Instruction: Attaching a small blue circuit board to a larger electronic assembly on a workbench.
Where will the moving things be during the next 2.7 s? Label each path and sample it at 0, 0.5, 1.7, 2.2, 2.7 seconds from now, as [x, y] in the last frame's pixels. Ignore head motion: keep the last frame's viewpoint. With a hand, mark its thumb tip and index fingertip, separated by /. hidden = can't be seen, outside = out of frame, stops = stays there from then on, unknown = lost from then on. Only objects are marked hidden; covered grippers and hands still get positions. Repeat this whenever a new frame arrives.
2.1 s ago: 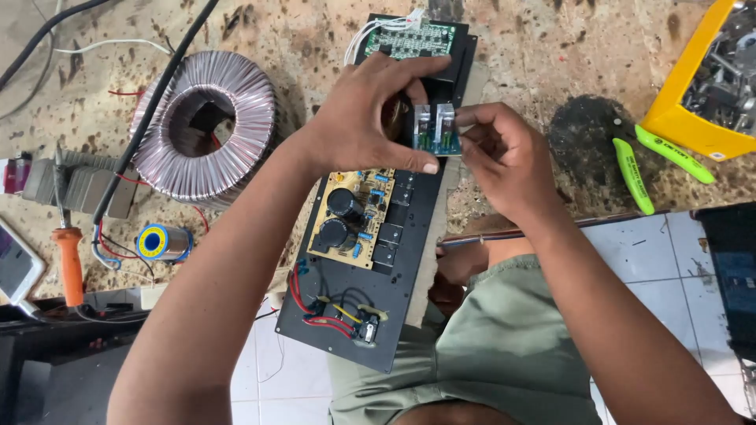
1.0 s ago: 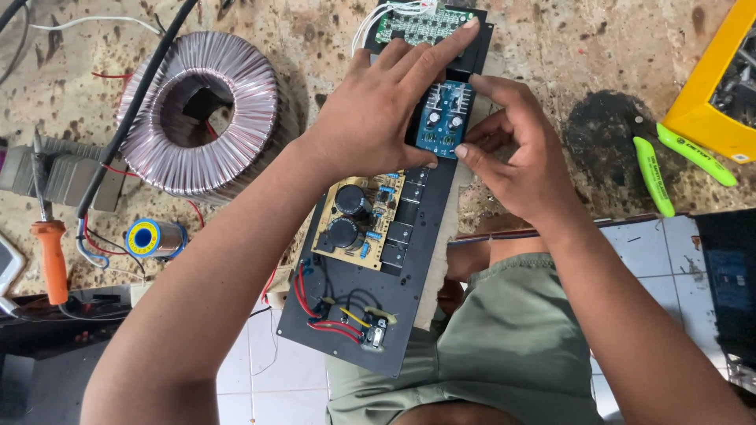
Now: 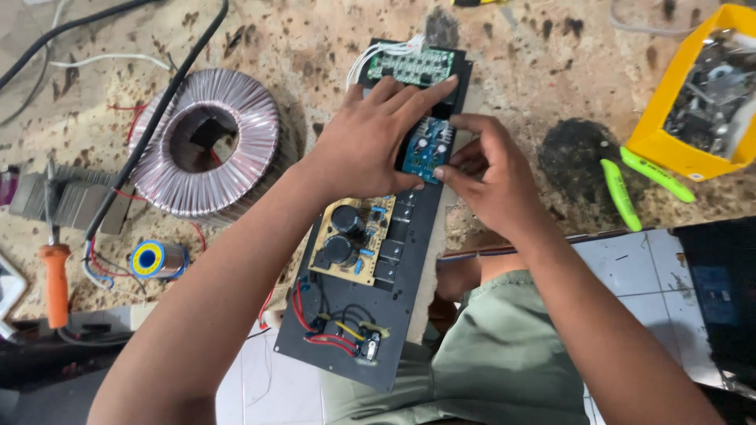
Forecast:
left hand: [422, 184]/[448, 80] [417, 186]/[448, 89] [426, 178]/[439, 105] [421, 188]/[444, 104] [416, 114]/[443, 92]
right hand: [440, 173]/[453, 122] [436, 171]/[450, 125] [438, 161]/[454, 119] [427, 190]/[450, 121] [427, 187]/[448, 120]

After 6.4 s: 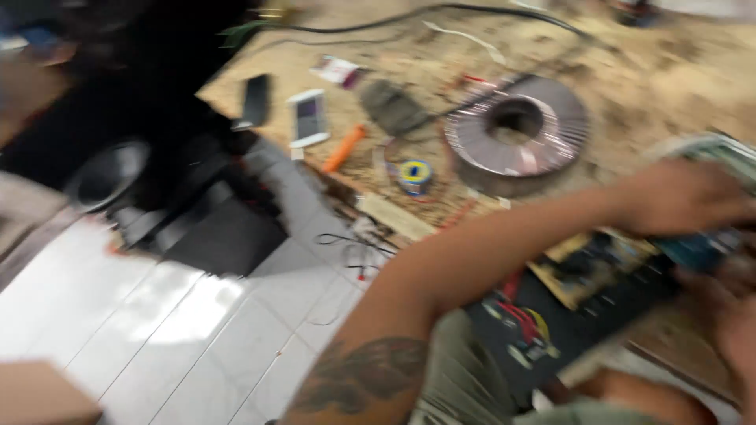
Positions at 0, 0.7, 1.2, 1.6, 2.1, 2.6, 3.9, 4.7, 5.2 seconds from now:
small blue circuit board: [692, 248] [722, 251] [732, 251] [732, 248] [733, 251] [746, 252] [735, 246] stops
left hand: [755, 214]/[723, 223] [681, 259]/outside [700, 258]/outside [706, 252]/outside [707, 254]/outside [714, 254]/outside [698, 246]/outside [692, 233]/outside outside
right hand: [674, 275]/[731, 241] [696, 283]/outside [703, 281]/outside [699, 279]/outside outside outside [710, 277]/outside [708, 276]/outside [708, 278]/outside

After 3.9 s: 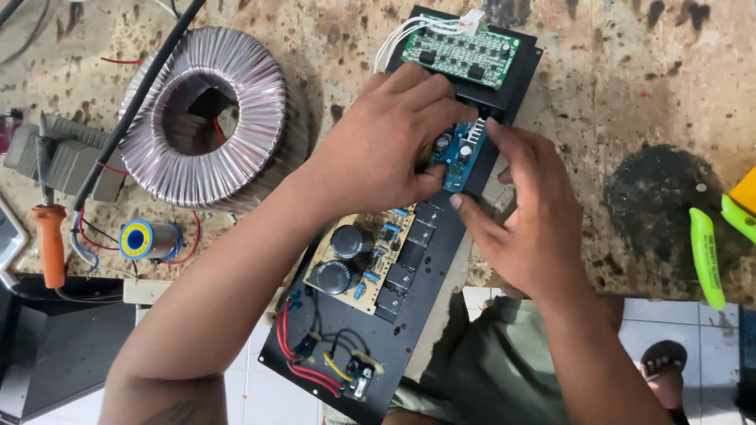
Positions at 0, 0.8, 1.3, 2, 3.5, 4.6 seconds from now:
left hand: [428, 172]/[471, 119] [414, 164]/[474, 104] [432, 132]/[473, 101] [428, 137]/[479, 94] [438, 142]/[485, 104] [433, 140]/[483, 106]

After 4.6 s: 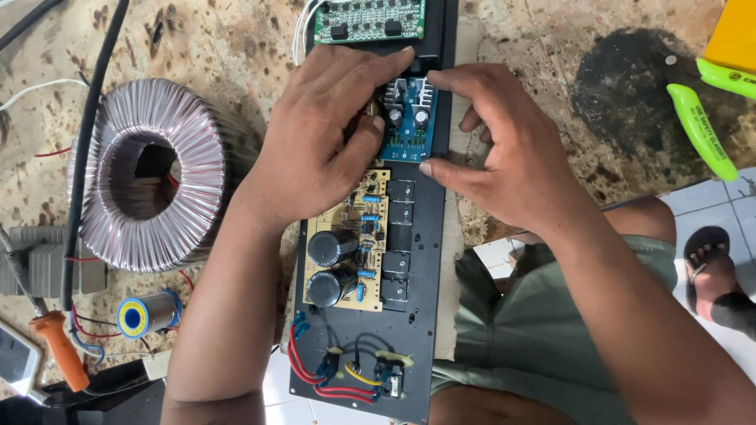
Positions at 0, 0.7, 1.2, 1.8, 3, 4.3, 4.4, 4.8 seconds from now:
small blue circuit board: [409, 119] [405, 125] [399, 124] [404, 123] [444, 119] [441, 115] [434, 115] [420, 123]
left hand: [369, 112]/[405, 56] [382, 127]/[402, 62] [370, 103]/[398, 53] [369, 139]/[400, 52] [248, 65]/[309, 30] [271, 79]/[298, 20] [318, 97]/[322, 29] [409, 175]/[414, 66]
right hand: [427, 168]/[434, 82] [440, 150]/[432, 80] [434, 148]/[430, 80] [423, 168]/[428, 79] [465, 145]/[472, 66] [445, 161]/[470, 87] [441, 164]/[466, 87] [424, 169]/[450, 103]

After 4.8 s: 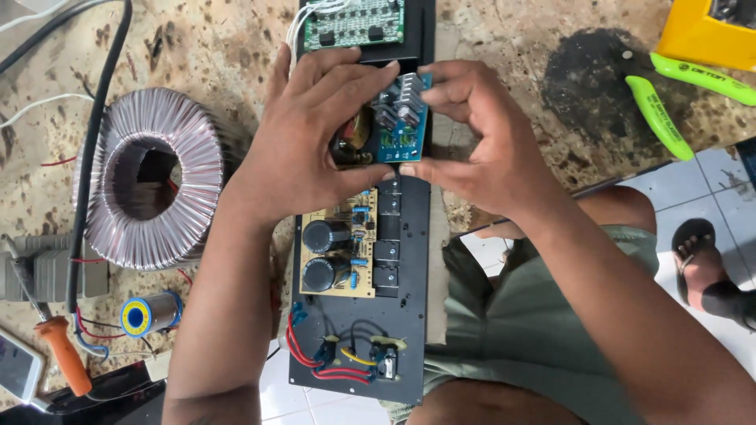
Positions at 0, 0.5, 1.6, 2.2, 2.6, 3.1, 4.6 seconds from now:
small blue circuit board: [402, 119] [395, 101] [401, 117] [404, 119] [403, 117] [401, 114] [395, 108]
left hand: [395, 169]/[393, 68] [376, 156]/[398, 63] [383, 169]/[408, 65] [404, 160]/[414, 70] [402, 141]/[410, 69] [396, 141]/[405, 66] [391, 129]/[376, 30]
right hand: [408, 162]/[427, 100] [426, 148]/[440, 72] [423, 143]/[424, 90] [428, 145]/[426, 95] [428, 146]/[425, 93] [444, 124]/[428, 85] [413, 173]/[434, 74]

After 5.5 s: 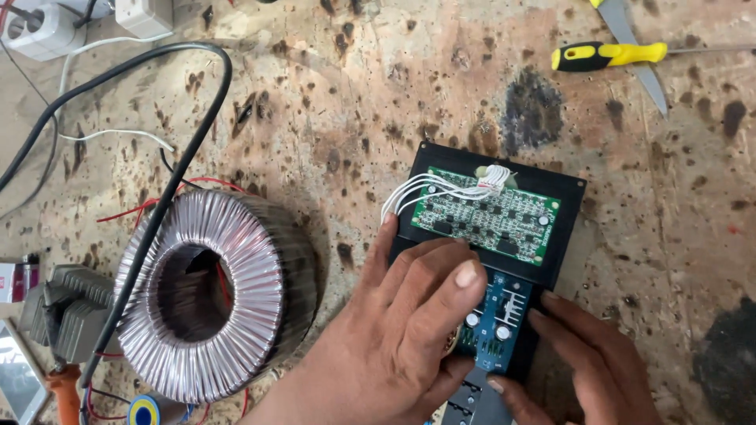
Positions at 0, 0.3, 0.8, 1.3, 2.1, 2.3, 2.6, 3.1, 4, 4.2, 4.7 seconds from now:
small blue circuit board: [493, 319] [496, 324] [501, 327] [498, 330] [491, 330] [490, 332] [489, 333] [487, 333] [515, 372] [501, 386] [499, 384]
left hand: [473, 345]/[474, 274] [479, 346]/[475, 271] [485, 378]/[506, 277] [477, 371]/[519, 270] [461, 366]/[498, 305] [464, 371]/[499, 305] [465, 372]/[496, 308] [469, 366]/[498, 302] outside/[521, 348] [465, 421]/[498, 348] [460, 388]/[464, 351]
right hand: [500, 376]/[539, 312] [505, 372]/[539, 312] [507, 376]/[538, 315] [506, 378]/[543, 294] [553, 369]/[551, 296] [539, 366]/[544, 305] [523, 378]/[541, 304] [507, 380]/[535, 298] [539, 379]/[546, 355] [536, 372]/[538, 348] [549, 362]/[525, 333]

